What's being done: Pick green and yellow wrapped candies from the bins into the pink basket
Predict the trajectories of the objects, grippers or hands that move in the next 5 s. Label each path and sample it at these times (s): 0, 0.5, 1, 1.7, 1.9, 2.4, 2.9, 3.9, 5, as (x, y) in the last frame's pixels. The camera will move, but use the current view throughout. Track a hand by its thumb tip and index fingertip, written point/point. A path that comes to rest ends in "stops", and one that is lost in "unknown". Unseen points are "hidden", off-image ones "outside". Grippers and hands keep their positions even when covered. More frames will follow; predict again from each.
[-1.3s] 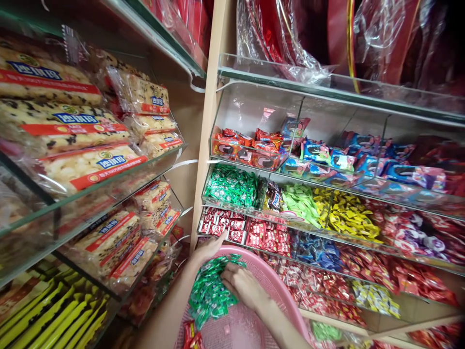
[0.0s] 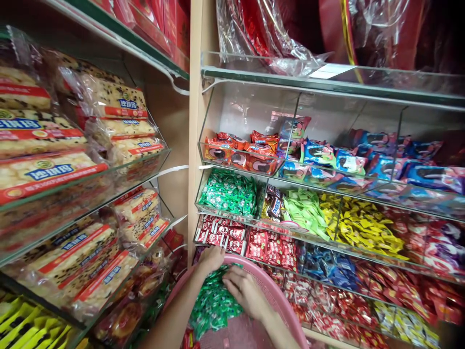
pink plastic basket: (234, 315) (232, 306) (232, 306) (227, 305) (228, 305) (226, 308) (227, 312) (227, 312) (228, 303)
green wrapped candy: hidden hidden hidden (221, 199) (220, 200) (219, 202) (217, 240) hidden hidden
right hand: (226, 279)/(221, 282) (232, 211)/(228, 211) (213, 205)/(216, 196) (220, 201)/(220, 196) (222, 202)/(220, 199) (217, 200)/(220, 202) (219, 244)/(216, 235) (223, 276)/(215, 257) (216, 274)/(209, 265)

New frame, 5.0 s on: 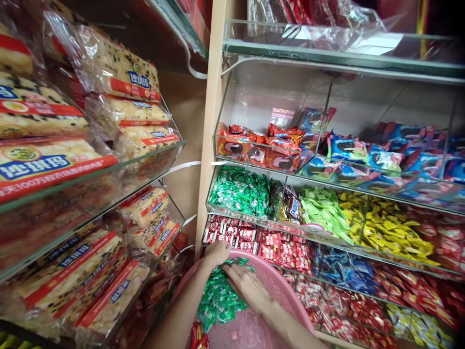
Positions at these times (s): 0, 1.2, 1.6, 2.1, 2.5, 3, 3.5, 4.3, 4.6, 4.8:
green wrapped candy: hidden hidden hidden hidden (225, 198) (228, 196) (243, 264) hidden hidden hidden
right hand: (229, 279)/(221, 269) (233, 203)/(235, 200) (227, 208)/(230, 202) (231, 203)/(230, 200) (227, 203)/(224, 200) (227, 198)/(225, 195) (245, 266)/(239, 263) (238, 274)/(236, 275) (244, 270)/(241, 271) (245, 274)/(243, 277)

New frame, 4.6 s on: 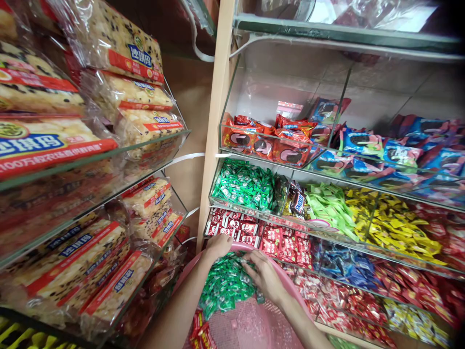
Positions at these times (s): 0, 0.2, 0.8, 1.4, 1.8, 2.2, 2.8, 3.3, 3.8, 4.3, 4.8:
right hand: (245, 262)/(242, 264) (246, 267)/(244, 269) (240, 268)/(237, 269) (237, 266)/(236, 268) (238, 267)/(236, 267) (237, 269)/(234, 268) (238, 270)/(235, 272) (250, 263)/(247, 267) (247, 271)/(244, 275) (245, 270)/(245, 271) (240, 195)/(246, 194)

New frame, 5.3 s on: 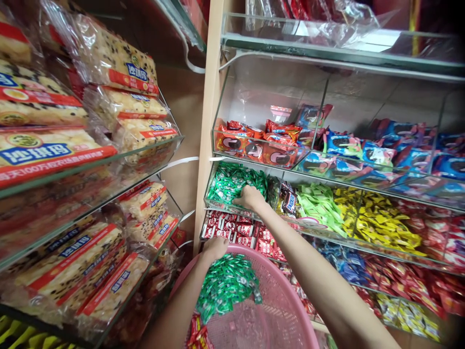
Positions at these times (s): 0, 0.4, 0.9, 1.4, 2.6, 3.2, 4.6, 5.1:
green wrapped candy: hidden hidden (240, 199) (240, 198) (235, 242) hidden hidden hidden
right hand: (236, 202)/(241, 196) (240, 201)/(242, 195) (239, 202)/(242, 198) (241, 200)/(242, 194) (237, 248)/(234, 233) (234, 266)/(227, 261) (231, 268)/(222, 260) (223, 270)/(215, 266)

